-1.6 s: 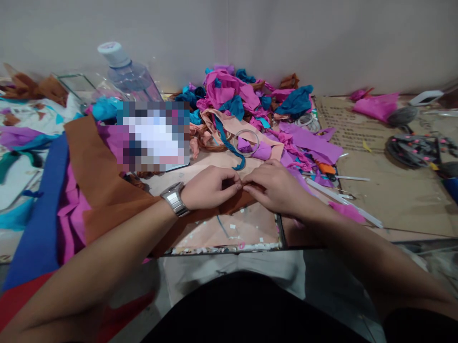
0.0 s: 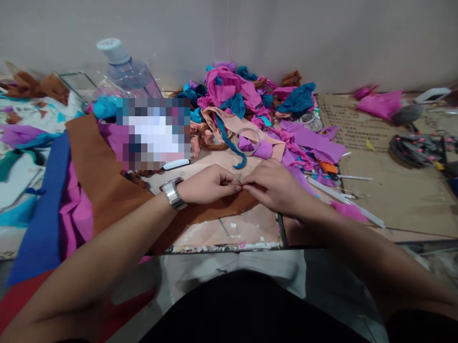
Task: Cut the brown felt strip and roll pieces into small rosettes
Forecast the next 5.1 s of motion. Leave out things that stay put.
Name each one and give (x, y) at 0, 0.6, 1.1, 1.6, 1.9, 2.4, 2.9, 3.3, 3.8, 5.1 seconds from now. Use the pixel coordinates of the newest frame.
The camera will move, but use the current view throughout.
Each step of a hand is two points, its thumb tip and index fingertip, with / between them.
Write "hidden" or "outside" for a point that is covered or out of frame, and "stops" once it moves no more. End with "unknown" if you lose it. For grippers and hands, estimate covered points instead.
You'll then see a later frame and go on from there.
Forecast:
long brown felt strip: (223, 206) (221, 207) (220, 207) (230, 204) (234, 201) (233, 201) (224, 200) (224, 203) (222, 206) (219, 206)
left hand: (242, 190)/(233, 197) (243, 185)/(235, 195) (243, 185)/(237, 192) (242, 182)/(240, 190) (243, 184)/(242, 186) (242, 183)/(241, 186) (237, 182)/(236, 184) (240, 187)/(234, 193) (241, 190)/(232, 196) (243, 183)/(236, 194)
right hand: (246, 187)/(243, 187) (248, 187)/(243, 187) (247, 187)/(243, 186) (247, 182)/(245, 183) (249, 182)/(248, 185) (250, 182)/(248, 183) (255, 179)/(255, 181) (252, 183)/(253, 185) (246, 186)/(244, 187) (247, 186)/(243, 187)

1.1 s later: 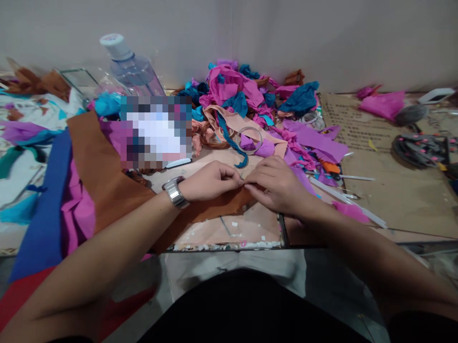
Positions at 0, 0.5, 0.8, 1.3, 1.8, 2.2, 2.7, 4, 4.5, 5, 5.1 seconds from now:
long brown felt strip: (222, 206) (232, 203) (236, 200) (235, 200) (226, 199) (226, 202) (224, 205) (221, 205) (226, 203) (234, 202) (234, 203)
right hand: (249, 186)/(245, 185) (249, 182)/(247, 182) (251, 181)/(250, 184) (252, 181)/(250, 182) (257, 178)/(257, 180) (254, 182)/(255, 184) (248, 185)/(246, 186) (249, 185)/(245, 186) (249, 181)/(247, 183) (249, 182)/(249, 185) (250, 183)/(251, 186)

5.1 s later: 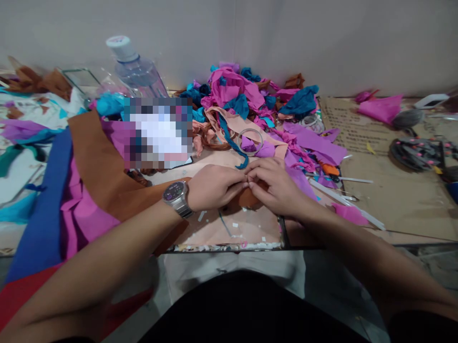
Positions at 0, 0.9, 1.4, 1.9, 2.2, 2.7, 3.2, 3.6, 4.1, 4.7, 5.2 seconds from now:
left hand: (248, 186)/(242, 189) (242, 188)/(240, 189) (244, 190)/(240, 192) (247, 183)/(243, 191) (248, 185)/(245, 190) (248, 190)/(246, 191) (246, 192)/(241, 193) (244, 185)/(243, 190) (232, 179)/(236, 180) (245, 187)/(241, 191) (244, 188)/(238, 196)
right hand: (251, 184)/(252, 187) (253, 183)/(253, 183) (251, 183)/(251, 183) (251, 183)/(250, 184) (252, 184)/(253, 185) (254, 186)/(255, 187) (252, 188)/(254, 190) (253, 183)/(255, 185) (260, 181)/(261, 182) (254, 184)/(256, 187) (250, 186)/(250, 187)

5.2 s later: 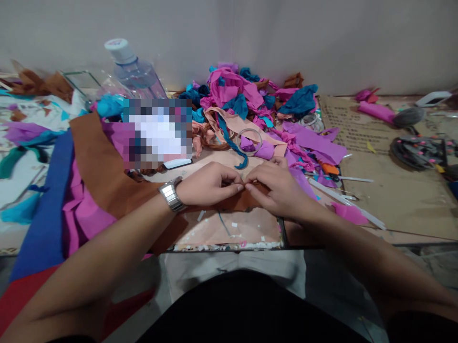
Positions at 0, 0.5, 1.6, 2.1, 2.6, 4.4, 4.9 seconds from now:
long brown felt strip: (226, 205) (223, 205) (222, 205) (226, 200) (217, 193) (187, 197) (228, 203)
left hand: (243, 188)/(237, 195) (243, 188)/(238, 195) (236, 188)/(239, 193) (236, 183)/(237, 187) (220, 178)/(220, 179) unknown
right hand: (249, 185)/(249, 187) (248, 185)/(247, 187) (250, 186)/(242, 186) (249, 183)/(247, 186) (261, 178)/(260, 183) (269, 175)/(265, 179) (249, 188)/(247, 190)

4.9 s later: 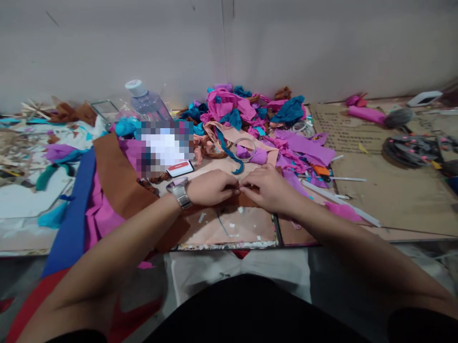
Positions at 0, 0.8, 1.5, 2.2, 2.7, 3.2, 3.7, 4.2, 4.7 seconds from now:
left hand: (238, 192)/(234, 195) (237, 188)/(233, 197) (237, 188)/(233, 197) (235, 188)/(234, 193) (236, 185)/(233, 193) (234, 185)/(234, 191) (235, 183)/(234, 190) (235, 185)/(238, 188) (236, 186)/(237, 188)

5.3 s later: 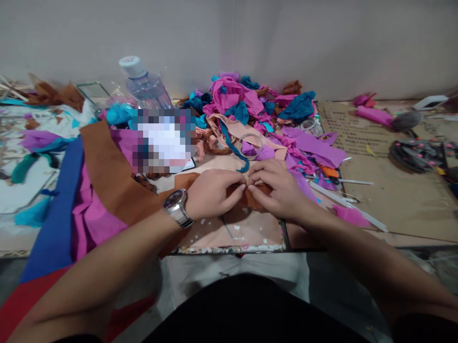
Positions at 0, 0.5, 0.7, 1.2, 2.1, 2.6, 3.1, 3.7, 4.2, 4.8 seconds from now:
long brown felt strip: (238, 206) (239, 205) (238, 205) (238, 204) (214, 189) (210, 190) (228, 207) (227, 209) (220, 213) (218, 213)
left hand: (244, 188)/(245, 191) (246, 187)/(245, 187) (246, 187)/(246, 186) (245, 187)/(246, 186) (203, 174)/(208, 176) (204, 174)/(214, 176) (243, 191)/(238, 196) (242, 194)/(236, 200) (241, 194)/(234, 202) (238, 195)/(239, 200)
right hand: (251, 185)/(251, 188) (253, 186)/(253, 187) (253, 185)/(252, 186) (253, 186)/(253, 186) (260, 179)/(261, 180) (254, 185)/(254, 185) (249, 190)/(248, 191) (247, 193)/(247, 194) (245, 192)/(244, 192) (246, 190)/(242, 190)

